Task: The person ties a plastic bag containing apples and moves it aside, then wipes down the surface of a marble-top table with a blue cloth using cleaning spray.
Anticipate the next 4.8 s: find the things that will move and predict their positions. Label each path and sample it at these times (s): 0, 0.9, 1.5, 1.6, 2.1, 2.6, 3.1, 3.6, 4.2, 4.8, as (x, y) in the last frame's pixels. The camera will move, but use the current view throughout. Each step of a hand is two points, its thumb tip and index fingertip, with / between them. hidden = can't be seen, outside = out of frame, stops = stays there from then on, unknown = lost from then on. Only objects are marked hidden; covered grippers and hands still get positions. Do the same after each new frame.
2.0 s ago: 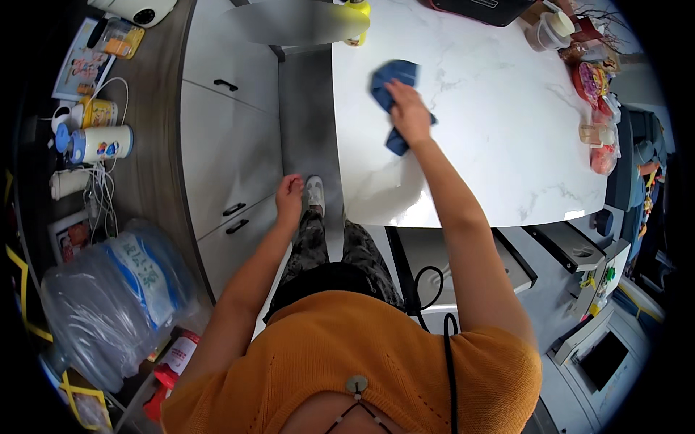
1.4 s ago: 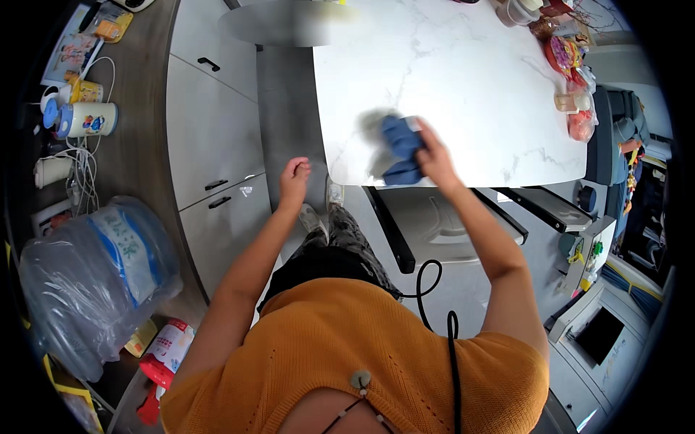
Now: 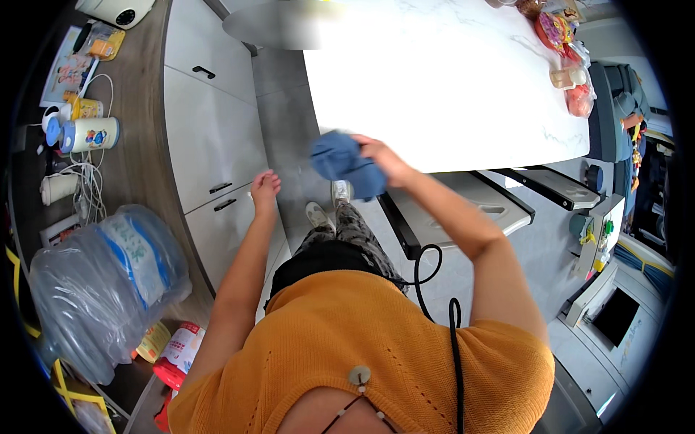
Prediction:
blue cloth: (345, 163) (414, 138) (378, 168) (436, 159) (468, 152) (313, 159) (491, 160) (458, 87) (335, 131) (445, 163)
left hand: (268, 173)/(272, 170) (284, 166)/(289, 164) (286, 163)/(291, 162) (291, 158)/(295, 157) (292, 148)/(295, 147) (287, 145)/(291, 143) (296, 139)/(300, 139) (291, 136)/(295, 135) (293, 120)/(299, 120) (288, 100)/(294, 100)
right hand: (365, 157)/(345, 143) (419, 158)/(419, 135) (396, 166)/(380, 150) (451, 160)/(437, 142) (467, 165)/(473, 151) (326, 173)/(319, 158) (501, 153)/(498, 141) (450, 99)/(462, 84) (339, 158)/(335, 133) (445, 161)/(462, 159)

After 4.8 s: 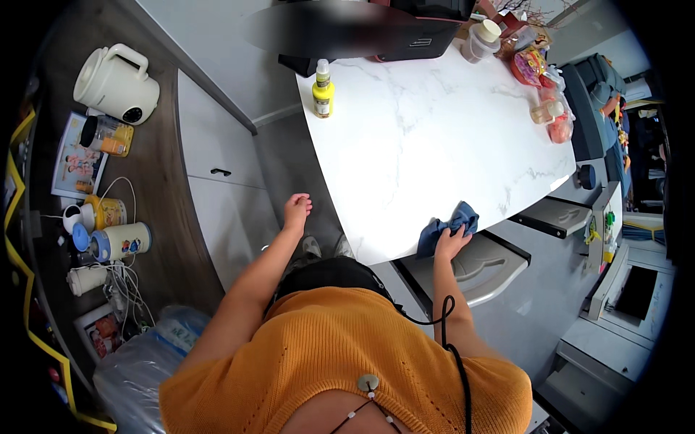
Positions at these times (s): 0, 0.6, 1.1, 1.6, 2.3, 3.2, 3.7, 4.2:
blue cloth: (448, 227) (339, 190) (379, 143) (358, 86) (321, 123) (387, 254) (407, 215) (406, 219)
yellow spray bottle: (323, 94) (323, 94) (323, 94) (300, 102) (271, 119) (336, 144) (339, 140) (359, 117)
left hand: (304, 195)/(309, 194) (302, 159)/(307, 157) (330, 129)/(318, 101) (316, 126)/(305, 107) (286, 136)/(274, 126) (342, 159)/(330, 142) (346, 156)/(335, 136) (360, 140)/(357, 120)
right hand: (448, 225)/(462, 219) (354, 212)/(349, 191) (383, 158)/(391, 140) (364, 94)/(366, 78) (334, 139)/(319, 124) (405, 263)/(399, 255) (413, 238)/(416, 221) (403, 233)/(416, 225)

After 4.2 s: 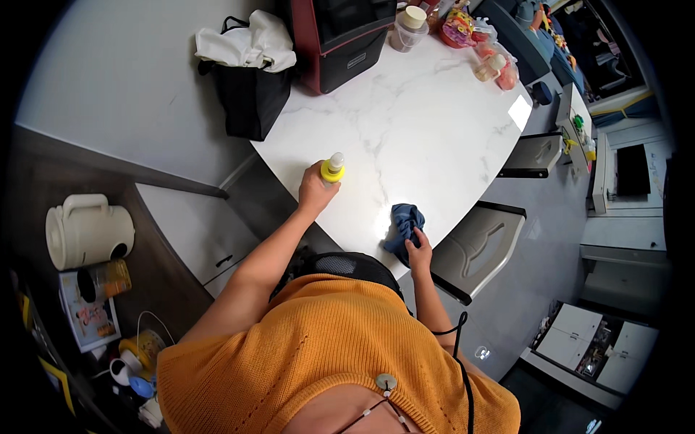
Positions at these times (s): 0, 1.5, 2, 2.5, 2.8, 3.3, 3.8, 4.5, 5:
blue cloth: (404, 228) (391, 201) (389, 198) (357, 156) (353, 152) (372, 138) (387, 121) (369, 142) (330, 162)
yellow spray bottle: (332, 169) (362, 133) (382, 116) (386, 108) (386, 108) (404, 88) (420, 72) (426, 67) (426, 67)
left hand: (338, 183)/(327, 165) (357, 153)/(352, 133) (365, 139)/(366, 127) (321, 135)/(322, 130) (325, 132)/(326, 128) (337, 125)/(339, 120) (347, 114)/(349, 109) (329, 128)/(329, 122) (278, 140)/(277, 133)
right hand: (407, 241)/(414, 228) (389, 208)/(401, 199) (384, 203)/(401, 190) (363, 167)/(366, 145) (359, 161)/(363, 138) (384, 139)/(390, 118) (399, 117)/(410, 101) (373, 146)/(382, 127) (337, 169)/(344, 147)

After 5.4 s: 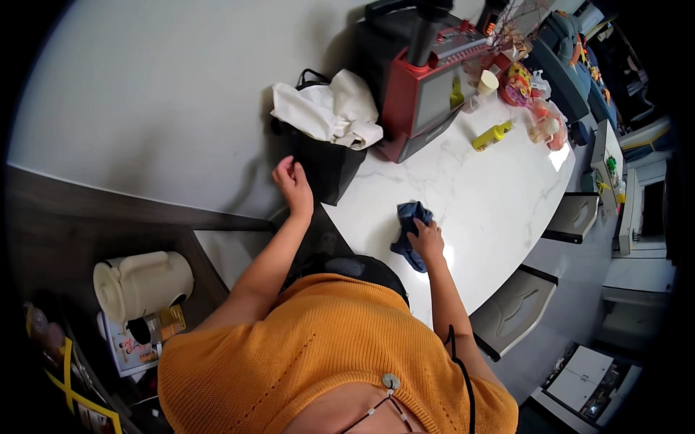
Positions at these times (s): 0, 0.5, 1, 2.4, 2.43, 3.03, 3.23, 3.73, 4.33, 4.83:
black bag with white fabric: (326, 136) (325, 138) (330, 142) (255, 350) (250, 357) (199, 363) (196, 363) (191, 354) stops
left hand: (297, 164)/(291, 158) (288, 116)/(293, 121) (304, 131)/(301, 122) (252, 372)/(240, 366) (249, 378)/(237, 371) (199, 390)/(190, 377) (201, 392)/(191, 380) (228, 401)/(211, 411) (261, 321)/(255, 312) (311, 224)/(313, 216)
right hand: (411, 234)/(418, 216) (379, 148)/(380, 151) (356, 152)/(367, 144) (303, 313)/(271, 288) (296, 318)/(263, 294) (208, 329)/(187, 309) (198, 327)/(185, 303) (284, 261)/(279, 253) (385, 211)/(381, 201) (411, 231)/(416, 209)

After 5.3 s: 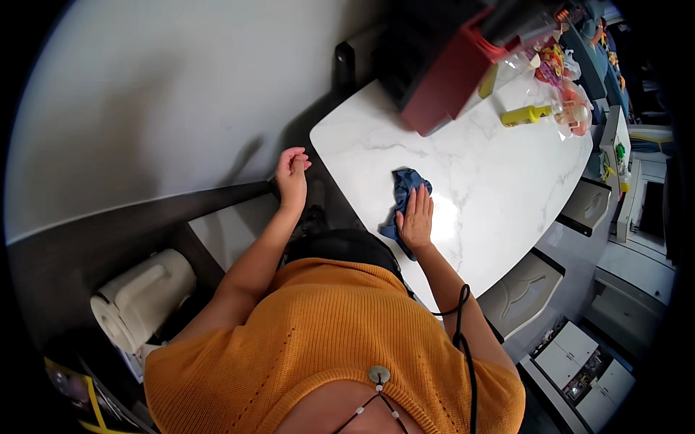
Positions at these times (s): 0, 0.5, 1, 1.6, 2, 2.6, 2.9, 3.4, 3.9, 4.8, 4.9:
blue cloth: (403, 201) (345, 135) (337, 169) (371, 153) (359, 139) (355, 187) (402, 243) (451, 289) (417, 213) (410, 203) (410, 203)
red and black karaoke speaker: (451, 63) (451, 63) (451, 63) (451, 63) (451, 63) (451, 63) (451, 63) (451, 63) (451, 63) (451, 63) (456, 37)
left hand: (298, 156)/(302, 150) (260, 141)/(264, 136) (274, 136)/(279, 131) (289, 132)/(293, 130) (276, 139)/(281, 136) (299, 131)/(305, 128) (326, 141)/(331, 139) (343, 158)/(348, 157) (355, 160)/(360, 157) (399, 55)/(383, 33) (407, 59)/(389, 33)
right hand: (399, 212)/(414, 189) (339, 156)/(358, 131) (352, 190)/(344, 173) (383, 140)/(391, 121) (369, 117)/(375, 100) (357, 204)/(349, 186) (403, 258)/(401, 242) (437, 294)/(452, 288) (414, 212)/(427, 200) (528, 94)/(518, 86) (533, 84)/(521, 76)

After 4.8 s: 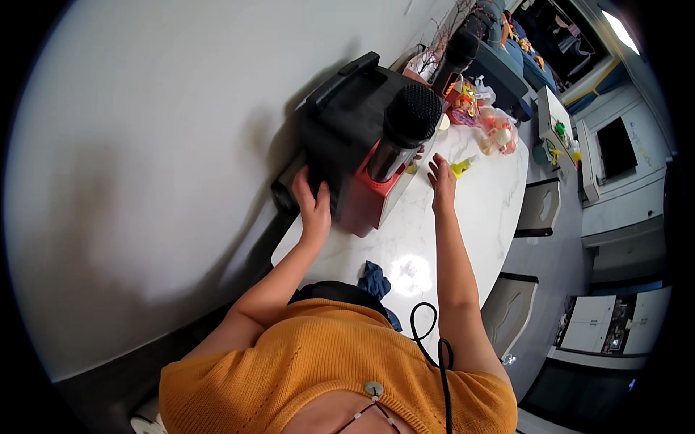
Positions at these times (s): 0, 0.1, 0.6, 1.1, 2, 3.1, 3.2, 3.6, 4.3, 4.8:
red and black karaoke speaker: (364, 146) (367, 146) (365, 141) (373, 156) (432, 215) (492, 269) (494, 266) (492, 265) (483, 264) (483, 264)
left hand: (323, 185)/(306, 167) (330, 188)/(310, 168) (342, 200)/(322, 177) (310, 191)/(315, 174) (366, 206)/(380, 195) (472, 224)/(480, 223) (472, 226)/(481, 225) (462, 232)/(469, 226) (331, 211)/(329, 204) (357, 198)/(345, 177)
right hand: (445, 161)/(435, 155) (447, 149)/(436, 144) (436, 135)/(424, 130) (450, 165)/(440, 161) (489, 264)/(483, 254) (509, 318)/(506, 308) (510, 319)/(508, 309) (506, 321)/(505, 311) (369, 295)/(379, 278) (367, 297)/(380, 276)

